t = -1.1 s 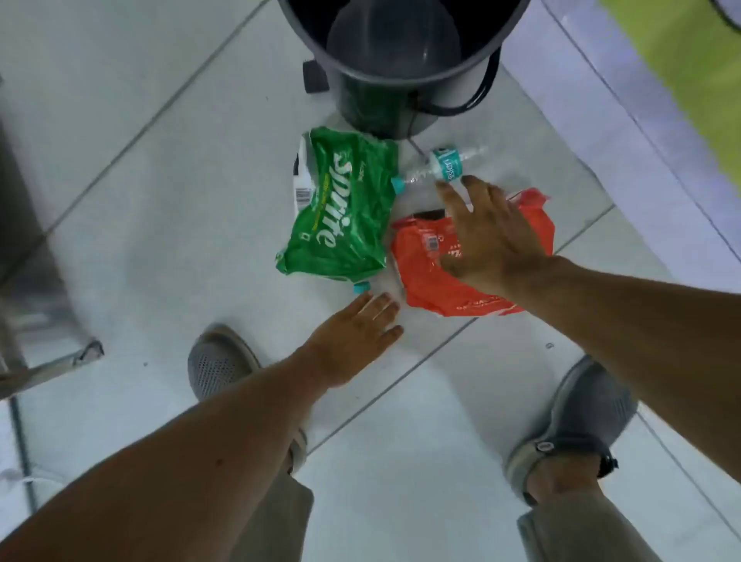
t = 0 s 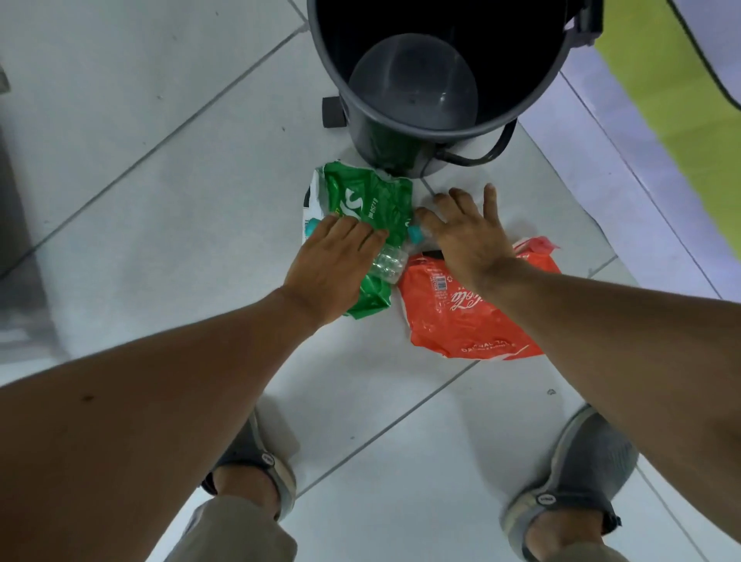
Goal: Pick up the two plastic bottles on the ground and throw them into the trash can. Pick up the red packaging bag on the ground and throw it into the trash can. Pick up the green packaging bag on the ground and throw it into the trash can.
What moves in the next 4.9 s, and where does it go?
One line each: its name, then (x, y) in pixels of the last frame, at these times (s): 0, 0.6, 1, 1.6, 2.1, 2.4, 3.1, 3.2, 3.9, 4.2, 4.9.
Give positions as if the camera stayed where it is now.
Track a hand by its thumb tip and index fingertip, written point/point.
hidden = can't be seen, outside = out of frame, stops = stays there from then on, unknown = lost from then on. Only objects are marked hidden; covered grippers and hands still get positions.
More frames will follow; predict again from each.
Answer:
clear plastic bottle with teal cap: (359, 249) (354, 216) outside (384, 13) (423, 84) (423, 84) (423, 84) (423, 84) hidden hidden hidden
clear plastic bottle with teal cap: (454, 225) (539, 207) outside (470, 51) (454, 86) (454, 86) (454, 86) (454, 86) hidden hidden hidden
red Coca-Cola packaging bag: (475, 306) (475, 306) (475, 306) (475, 306) (475, 306) (475, 306) (491, 306) (503, 309) outside (434, 13) (446, 48)
green Sprite packaging bag: (361, 226) (361, 226) (361, 226) (361, 226) (361, 226) (361, 226) (361, 226) (361, 226) (361, 226) (361, 226) (340, 235)
left hand: (349, 267)/(374, 232) (326, 231)/(375, 173) outside outside (455, 349)/(439, 280) (469, 366)/(480, 283) (466, 340)/(477, 302) (478, 347)/(489, 307) (506, 49)/outside (375, 63)/outside (397, 292)/(309, 250)
right hand: (461, 245)/(429, 215) (602, 235)/(520, 178) (576, 20)/outside outside (533, 330)/(537, 260) (506, 363)/(503, 270) (513, 346)/(510, 305) (522, 354)/(522, 306) (687, 22)/outside (470, 107)/(454, 29) (405, 250)/(346, 203)

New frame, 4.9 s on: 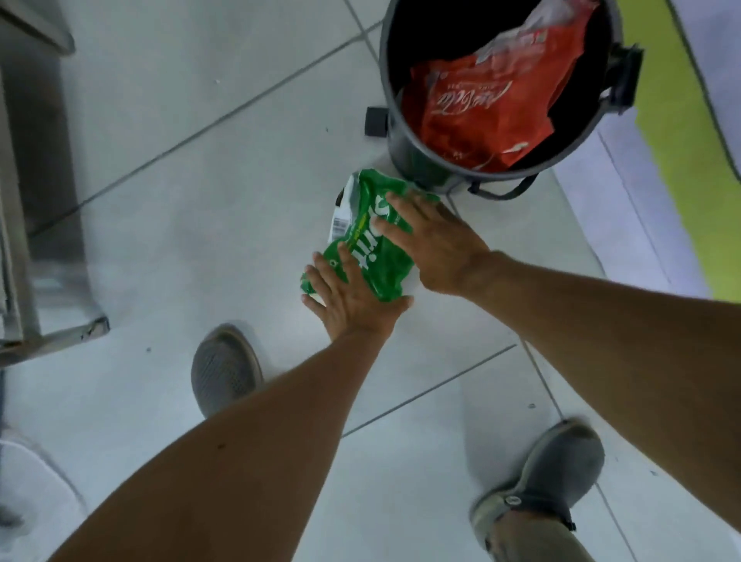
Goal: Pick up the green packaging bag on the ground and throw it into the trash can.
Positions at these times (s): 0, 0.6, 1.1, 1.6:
green Sprite packaging bag: (368, 238) (374, 255) (427, 234) (557, 12)
left hand: (412, 297)/(337, 246) (353, 305)/(354, 259) (359, 326)/(379, 227) (497, 125)/outside
right hand: (426, 260)/(379, 209) (423, 277)/(413, 264) (521, 299)/(497, 263) (606, 75)/(586, 55)

